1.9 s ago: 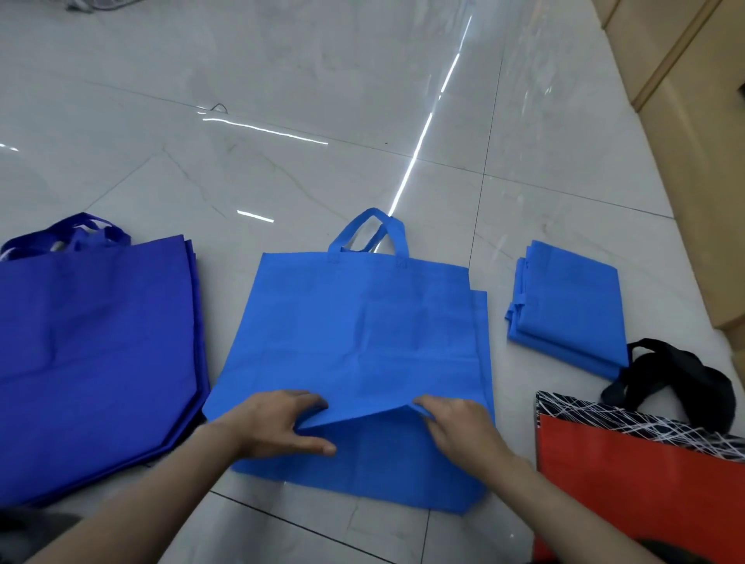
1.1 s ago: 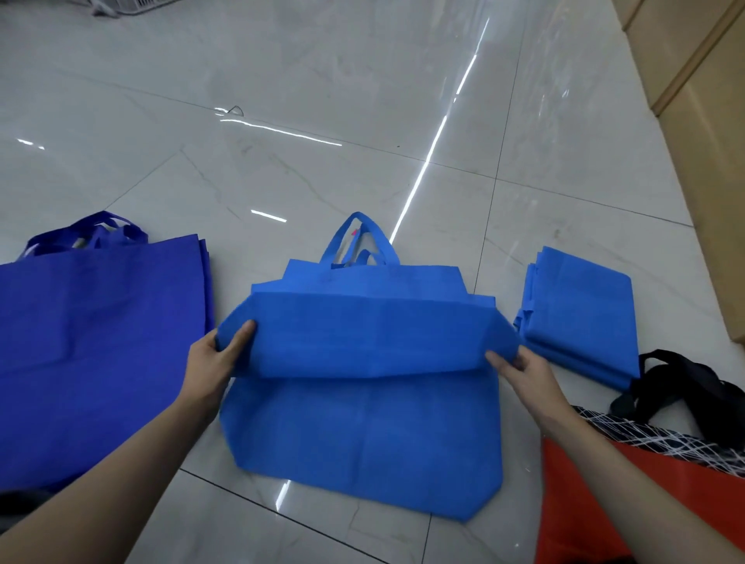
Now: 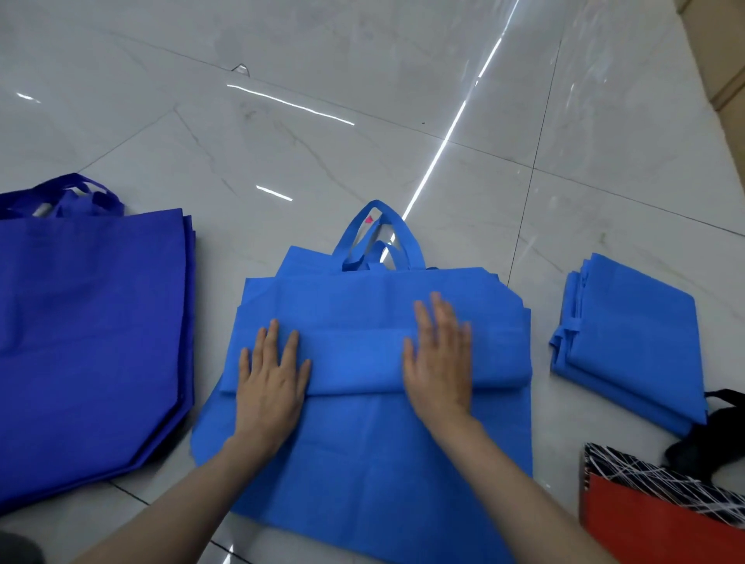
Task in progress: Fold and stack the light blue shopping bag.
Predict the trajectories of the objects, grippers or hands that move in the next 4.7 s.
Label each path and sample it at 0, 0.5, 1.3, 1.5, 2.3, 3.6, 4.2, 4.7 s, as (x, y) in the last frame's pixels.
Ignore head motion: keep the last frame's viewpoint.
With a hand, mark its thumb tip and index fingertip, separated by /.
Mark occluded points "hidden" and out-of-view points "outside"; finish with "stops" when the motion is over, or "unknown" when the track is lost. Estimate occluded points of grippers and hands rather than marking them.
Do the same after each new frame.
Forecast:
light blue shopping bag: (375, 331) (373, 336) (378, 383) (382, 382) (392, 424) (420, 436) (422, 465) (430, 470)
left hand: (306, 364)/(291, 347) (310, 351)/(293, 311) (312, 370)/(291, 342) (361, 366)/(343, 331) (351, 409)/(318, 353) (379, 408)/(357, 421) (379, 454)/(376, 414) (385, 455)/(375, 415)
right hand: (411, 335)/(423, 301) (406, 336)/(425, 302) (483, 406)/(507, 370) (434, 332)/(454, 317) (448, 393)/(423, 336) (485, 495)/(441, 438) (416, 502)/(410, 447) (459, 458)/(449, 414)

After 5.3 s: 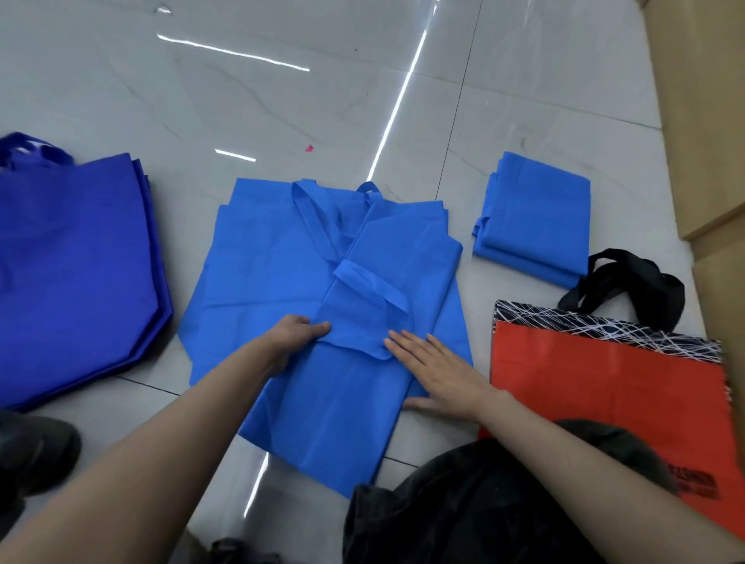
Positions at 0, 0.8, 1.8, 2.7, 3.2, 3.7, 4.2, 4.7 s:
light blue shopping bag: (367, 337) (392, 274) (398, 270) (401, 287) (399, 293) (402, 304) (416, 323) (413, 331)
left hand: (333, 324)/(328, 335) (355, 290)/(341, 301) (381, 288)/(369, 259) (390, 317)/(379, 283) (390, 322)/(365, 297) (381, 330)/(372, 305) (380, 348)/(369, 308) (379, 345)/(367, 306)
right hand: (399, 399)/(387, 335) (426, 310)/(431, 340) (393, 301)/(393, 278) (404, 279)/(406, 253) (420, 266)/(429, 239) (422, 334)/(437, 306) (395, 355)/(401, 331) (430, 320)/(444, 297)

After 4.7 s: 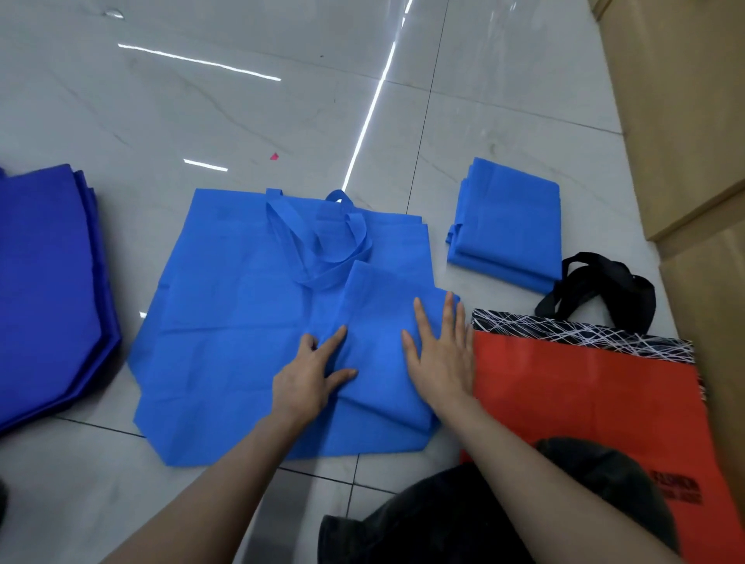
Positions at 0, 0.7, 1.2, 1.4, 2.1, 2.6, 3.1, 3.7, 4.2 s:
light blue shopping bag: (388, 345) (420, 274) (525, 201) (513, 219) (509, 216) (516, 207) stops
light blue shopping bag: (279, 320) (279, 320) (279, 320) (279, 320) (279, 320) (279, 320) (310, 329) (319, 330) (309, 314)
left hand: (352, 362)/(338, 321) (390, 302)/(384, 252) (499, 228)/(477, 197) (491, 242)/(472, 214) (484, 241)/(466, 211) (334, 399)/(330, 343) (292, 357)/(299, 339) (292, 369)/(293, 320) (266, 445)/(268, 366)
right hand: (406, 333)/(419, 307) (461, 289)/(487, 283) (564, 217)/(581, 199) (546, 237)/(557, 215) (528, 232)/(546, 214) (391, 362)/(382, 352) (315, 267)/(300, 239) (321, 221)/(314, 191) (313, 482)/(314, 405)

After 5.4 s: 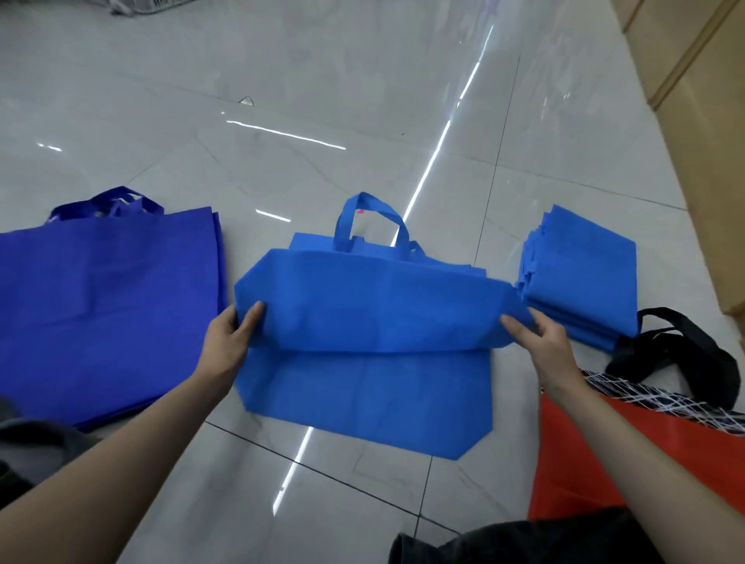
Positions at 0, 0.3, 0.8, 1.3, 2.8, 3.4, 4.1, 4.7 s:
light blue shopping bag: (378, 302) (380, 307) (379, 322) (382, 324) (381, 343) (376, 361) (397, 315) (426, 301)
left hand: (264, 302)/(261, 324) (275, 292)/(255, 320) (294, 323)/(259, 311) (321, 334)/(310, 309) (340, 312)/(324, 297) (329, 336)/(304, 324) (365, 342)/(362, 309) (392, 291)/(367, 295)
right hand: (500, 318)/(496, 316) (484, 323)/(488, 337) (414, 327)/(423, 305) (359, 323)/(358, 300) (406, 266)/(405, 259) (427, 386)/(412, 347) (423, 331)/(421, 350) (447, 331)/(475, 316)

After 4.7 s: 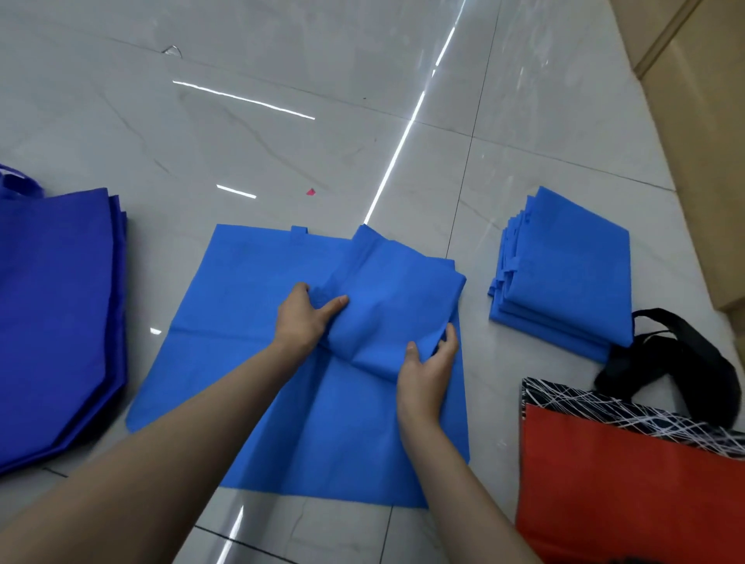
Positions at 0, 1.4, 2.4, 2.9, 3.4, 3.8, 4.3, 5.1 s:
light blue shopping bag: (390, 302) (370, 340) (393, 347) (480, 308) (594, 249) (582, 253) (585, 246) (585, 246)
light blue shopping bag: (291, 378) (291, 378) (291, 378) (291, 378) (291, 378) (291, 378) (291, 378) (259, 412)
left hand: (346, 294)/(315, 299) (347, 361)/(317, 313) (345, 346)/(317, 339) (406, 304)/(382, 289) (549, 257)/(519, 224) (530, 260)/(502, 237) (429, 314)/(422, 294) (258, 509)/(268, 422)
right hand: (413, 342)/(446, 322) (393, 371)/(403, 356) (416, 375)/(450, 371) (528, 335)/(533, 326) (654, 273)/(676, 251) (547, 322)/(556, 293) (508, 314)/(508, 296) (349, 456)/(343, 451)

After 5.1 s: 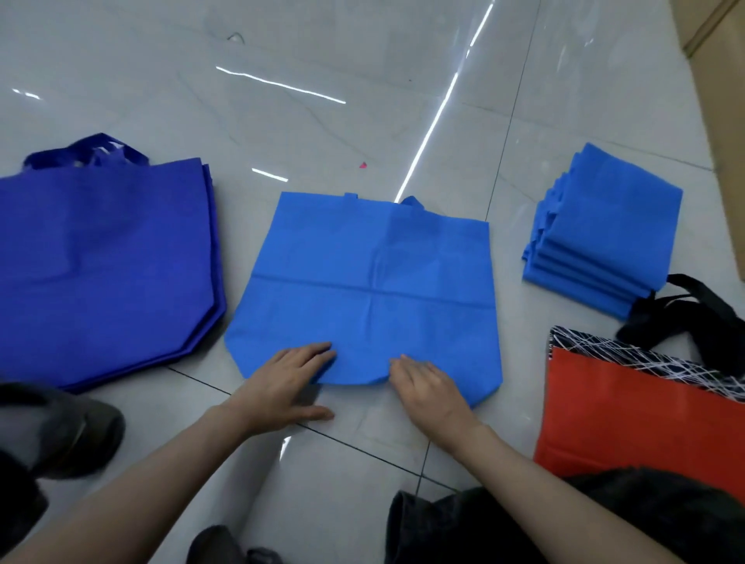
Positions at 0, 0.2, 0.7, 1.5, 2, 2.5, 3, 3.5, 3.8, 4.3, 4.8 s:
light blue shopping bag: (370, 293) (372, 293) (389, 270) (394, 278) (389, 288) (390, 292) (385, 296) (365, 331) (362, 337) (369, 335) (373, 332)
left hand: (332, 407)/(335, 349) (304, 350)/(320, 335) (275, 291)/(276, 281) (297, 246)/(282, 264) (281, 274)/(265, 278) (371, 258)/(361, 243) (376, 274)/(359, 245) (349, 311)/(338, 280) (374, 321)/(338, 290) (367, 339)/(343, 302) (350, 318)/(332, 287)
right hand: (401, 378)/(395, 374) (396, 364)/(407, 356) (511, 299)/(513, 309) (507, 267)/(511, 292) (501, 264)/(522, 279) (383, 262)/(384, 241) (439, 276)/(449, 249) (435, 314)/(449, 321) (421, 265)/(439, 283) (429, 255)/(436, 249) (411, 308)/(416, 267)

